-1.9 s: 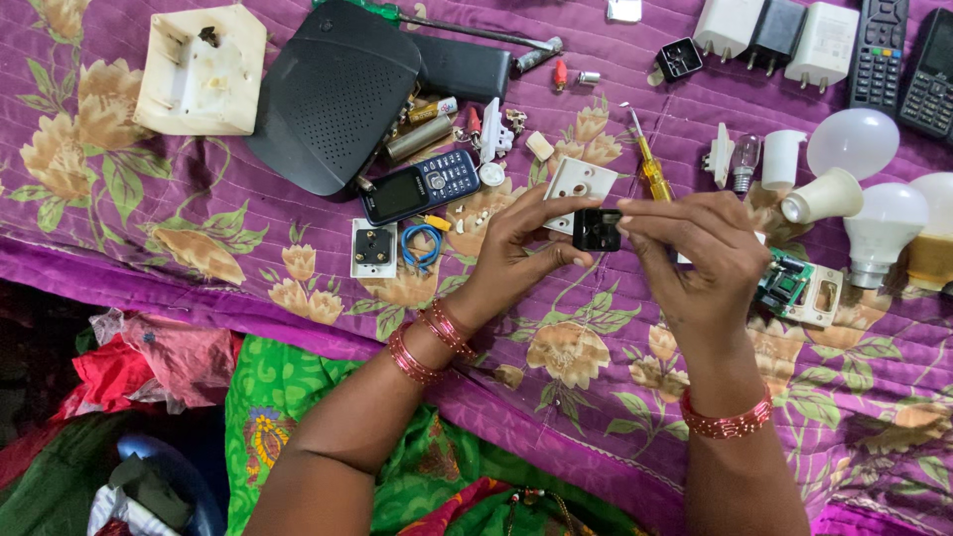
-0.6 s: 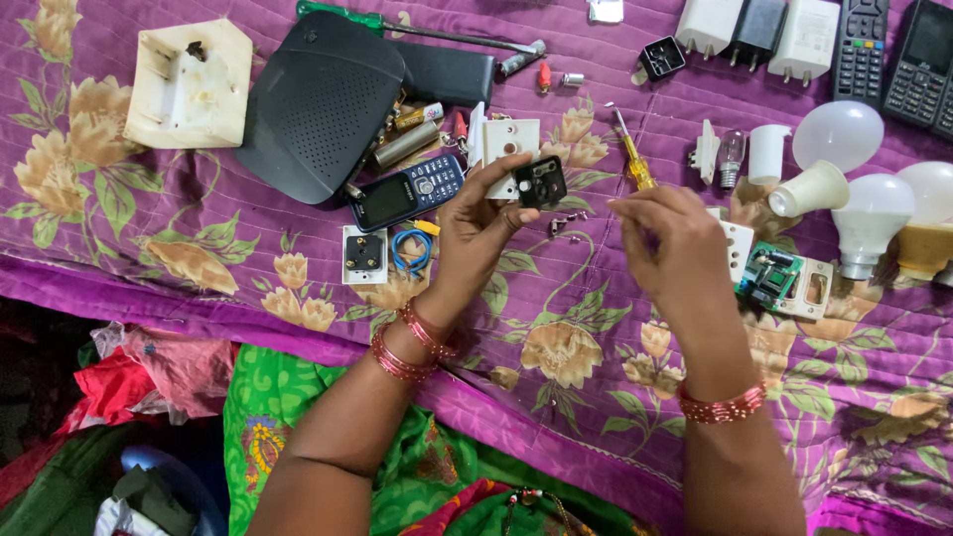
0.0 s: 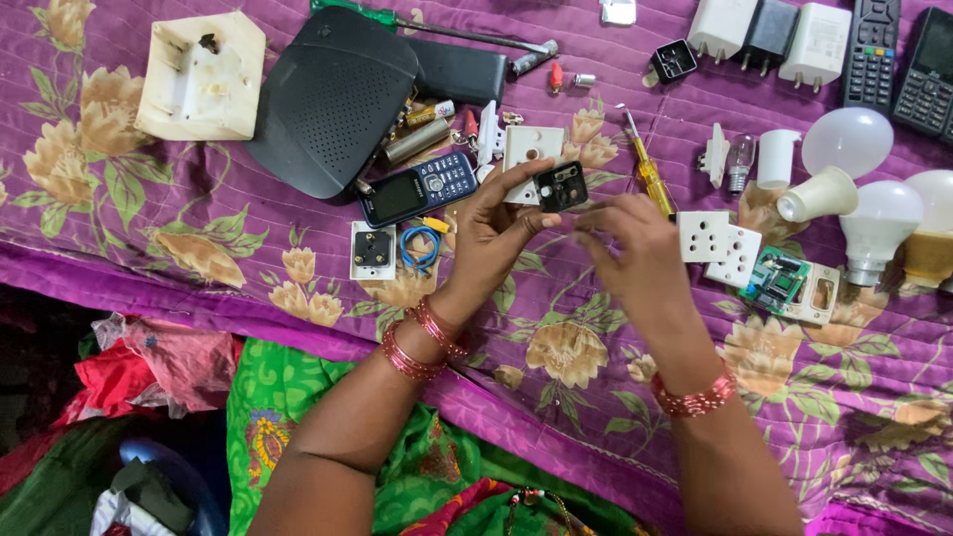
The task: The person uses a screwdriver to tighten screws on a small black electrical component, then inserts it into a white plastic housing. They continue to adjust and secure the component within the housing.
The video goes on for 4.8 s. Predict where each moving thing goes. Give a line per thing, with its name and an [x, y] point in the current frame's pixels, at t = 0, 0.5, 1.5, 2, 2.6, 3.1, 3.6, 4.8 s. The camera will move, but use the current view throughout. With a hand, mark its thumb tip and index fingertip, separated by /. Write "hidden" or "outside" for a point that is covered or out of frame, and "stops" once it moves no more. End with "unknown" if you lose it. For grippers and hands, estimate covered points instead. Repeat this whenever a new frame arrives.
black socket base: [561, 186] [576, 204] [585, 214] [584, 213] [589, 218] [589, 221] [589, 220] [569, 203]
small metal contact: [602, 216] [623, 215] [600, 221] [590, 224] [595, 231] [595, 228] hidden [575, 212]
left hand: [552, 217]/[544, 163] [566, 232]/[563, 178] [577, 243]/[578, 190] [576, 240]/[577, 189] [579, 247]/[582, 194] [576, 244]/[583, 196] [581, 250]/[585, 196] [556, 229]/[551, 178]
right hand: [578, 233]/[581, 219] [625, 223]/[635, 209] [610, 239]/[611, 207] [613, 233]/[611, 213] [607, 231]/[610, 222] [606, 225]/[628, 221] [614, 234]/[600, 222] [575, 220]/[567, 192]

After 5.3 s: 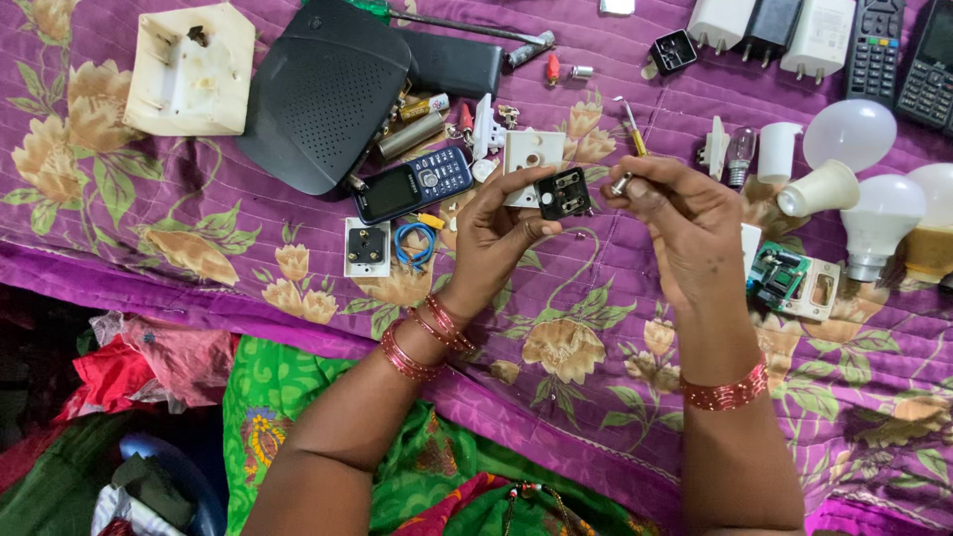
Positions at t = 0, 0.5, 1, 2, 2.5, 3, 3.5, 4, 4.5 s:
black socket base: [563, 194] [556, 191] [555, 192] [553, 191] [569, 192] [553, 173] [560, 199] [585, 213] [642, 195]
white socket faceplate: [533, 159] [533, 159] [533, 159] [533, 159] [533, 159] [533, 159] [533, 159] [533, 159] [578, 191]
small metal contact: [570, 204] [563, 204] [562, 205] [556, 205] [569, 206] [556, 185] [558, 212] hidden hidden
metal terminal sleeve: [619, 185] [730, 163] [702, 168] [605, 215] stops
left hand: [556, 226]/[546, 170] [548, 222]/[538, 169] [547, 220]/[536, 171] [541, 213]/[546, 161] [550, 211]/[562, 165] [545, 199]/[543, 148] [540, 207]/[560, 173] [567, 226]/[577, 187] [564, 219]/[554, 140]
right hand: [634, 188]/[630, 165] [739, 163]/[749, 157] [716, 168]/[715, 145] [621, 197]/[621, 186] [592, 225]/[608, 157] [601, 208]/[602, 196] [714, 161]/[716, 140] [586, 249]/[604, 182] [624, 218]/[647, 165]

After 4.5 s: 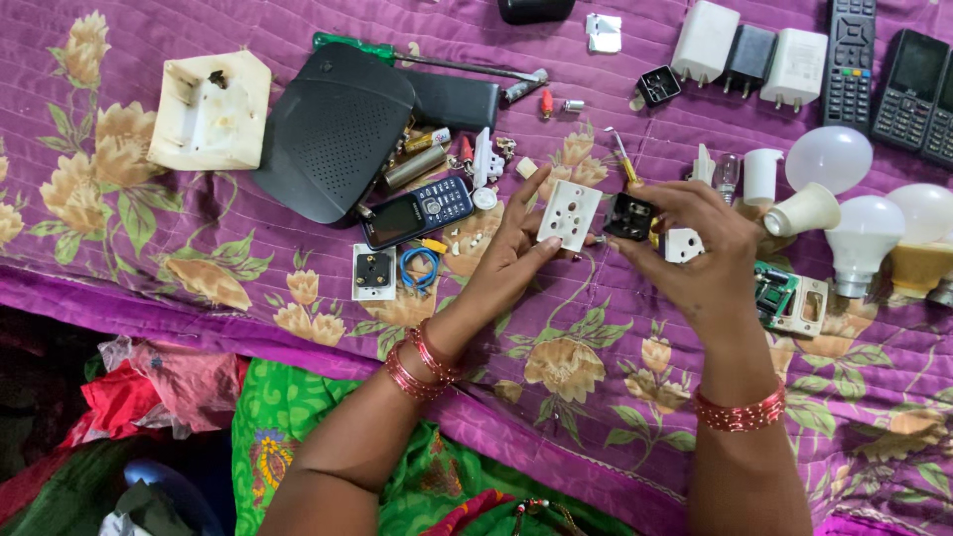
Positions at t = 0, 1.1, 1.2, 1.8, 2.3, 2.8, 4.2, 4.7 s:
black socket base: [630, 217] [580, 219] [593, 216] [606, 216] [599, 219] [586, 222] [563, 234] [568, 233]
white socket faceplate: [569, 214] [570, 204] [566, 206] [566, 210] [576, 214] [576, 212] [564, 215] [580, 239]
left hand: [559, 240]/[547, 168] [547, 221]/[564, 188] [542, 217]/[561, 186] [552, 230]/[551, 202] [569, 251]/[570, 191] [567, 250]/[571, 194] [545, 253]/[560, 194] [568, 271]/[565, 211]
right hand: [614, 239]/[633, 190] [578, 242]/[585, 202] [584, 242]/[596, 199] [600, 244]/[614, 192] [596, 247]/[609, 191] [582, 245]/[598, 195] [558, 252]/[584, 218] [550, 250]/[571, 216]

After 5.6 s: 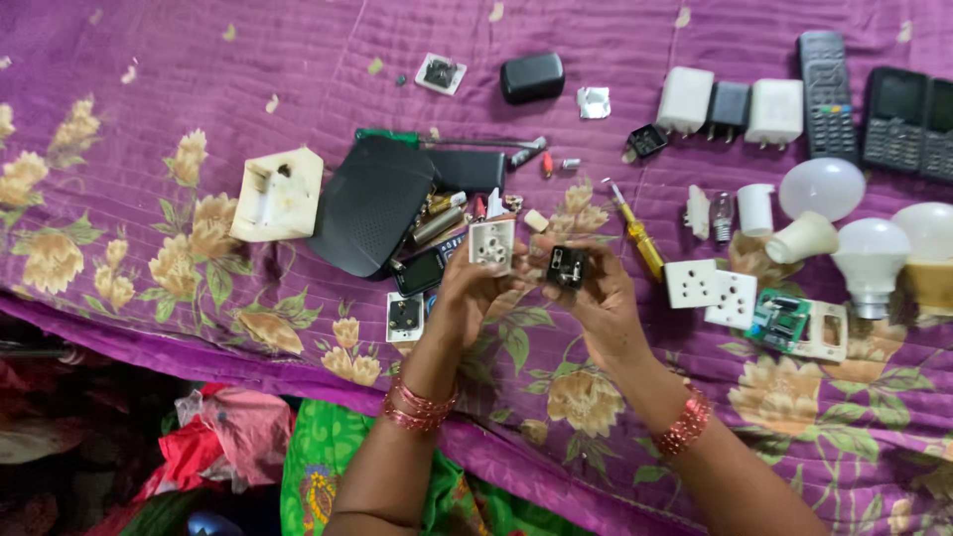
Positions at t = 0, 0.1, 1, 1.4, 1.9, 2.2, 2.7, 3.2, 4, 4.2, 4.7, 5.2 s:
black socket base: [566, 266] [567, 267] [559, 253] [566, 253] [570, 258] [572, 263] [570, 256] [564, 246] [574, 257] [575, 260] [566, 258] [574, 257]
white socket faceplate: [491, 244] [496, 259] [524, 267] [526, 269] [530, 270] [540, 274] [534, 268] [518, 257] [537, 270] stops
left hand: [506, 269]/[513, 228] [539, 280]/[530, 222] [554, 278]/[555, 225] [561, 284]/[556, 231] [565, 286]/[561, 237] [559, 292]/[562, 243] [559, 288]/[561, 235] [561, 274]/[550, 227] [559, 288]/[565, 240] [562, 290]/[565, 241] [568, 285]/[560, 236] [568, 285]/[563, 236]
right hand: [547, 288]/[564, 244] [548, 289]/[564, 243] [570, 262]/[571, 237] [579, 267]/[583, 256] [590, 260]/[595, 251] [574, 275]/[571, 250] [574, 267]/[572, 258] [595, 252]/[592, 238] [571, 266]/[579, 255] [570, 263]/[579, 255] [587, 255]/[581, 247] [624, 246]/[625, 225]

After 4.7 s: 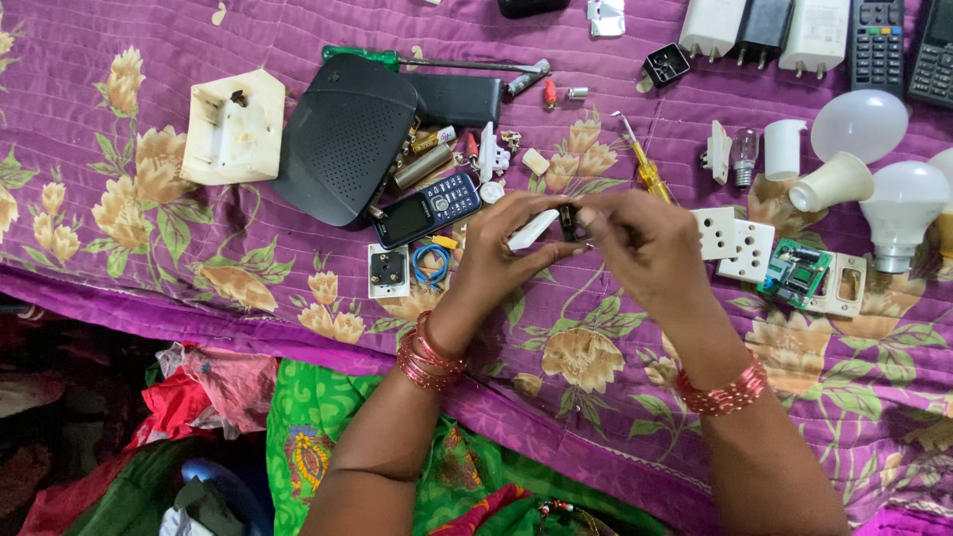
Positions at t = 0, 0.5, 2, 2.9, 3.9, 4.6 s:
small metal contact: hidden [642, 193] [584, 222] hidden hidden hidden
right hand: [592, 217]/[586, 208] [633, 206]/[635, 183] [590, 228]/[590, 217] [592, 213]/[594, 202] [603, 231]/[584, 225] [637, 208]/[616, 207]

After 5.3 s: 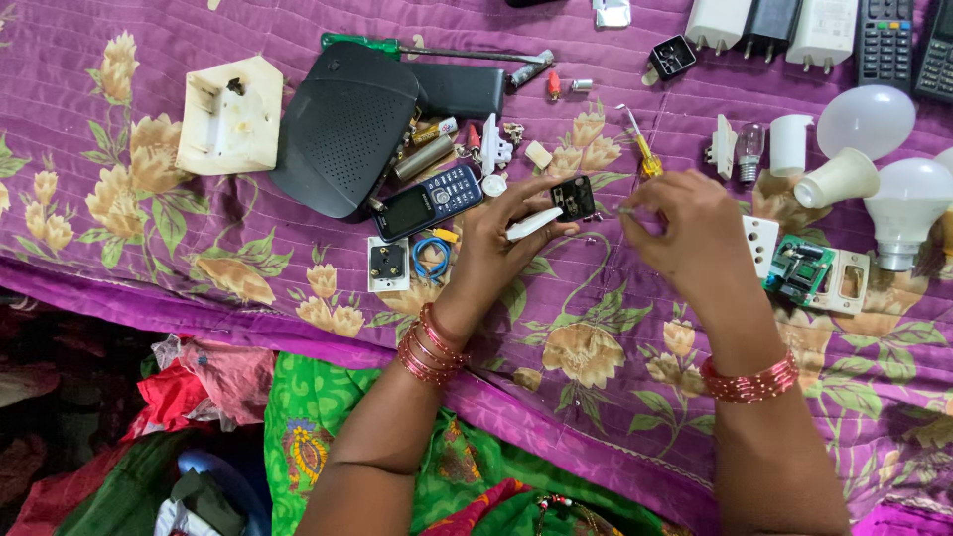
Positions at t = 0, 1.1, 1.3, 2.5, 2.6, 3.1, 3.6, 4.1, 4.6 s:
black socket base: [573, 198] [582, 210] [581, 210] [586, 217] [587, 215] [582, 211] [574, 203] [580, 208] [579, 209]
white socket faceplate: [533, 223] [539, 226] [540, 227] [552, 237] [549, 235] [545, 230] [538, 219] stops
left hand: [568, 228]/[557, 175] [576, 241]/[571, 187] [576, 241]/[571, 188] [573, 246]/[581, 199] [579, 247]/[579, 197] [577, 244]/[575, 188] [564, 231]/[563, 179] [574, 239]/[567, 184] [572, 240]/[569, 187]
right hand: [620, 214]/[625, 202] [625, 205]/[623, 185] [612, 204]/[609, 189] [593, 228]/[600, 217] [600, 223]/[604, 215] [601, 237]/[598, 210] [633, 225]/[628, 214] [622, 220]/[610, 204] [592, 230]/[590, 219]

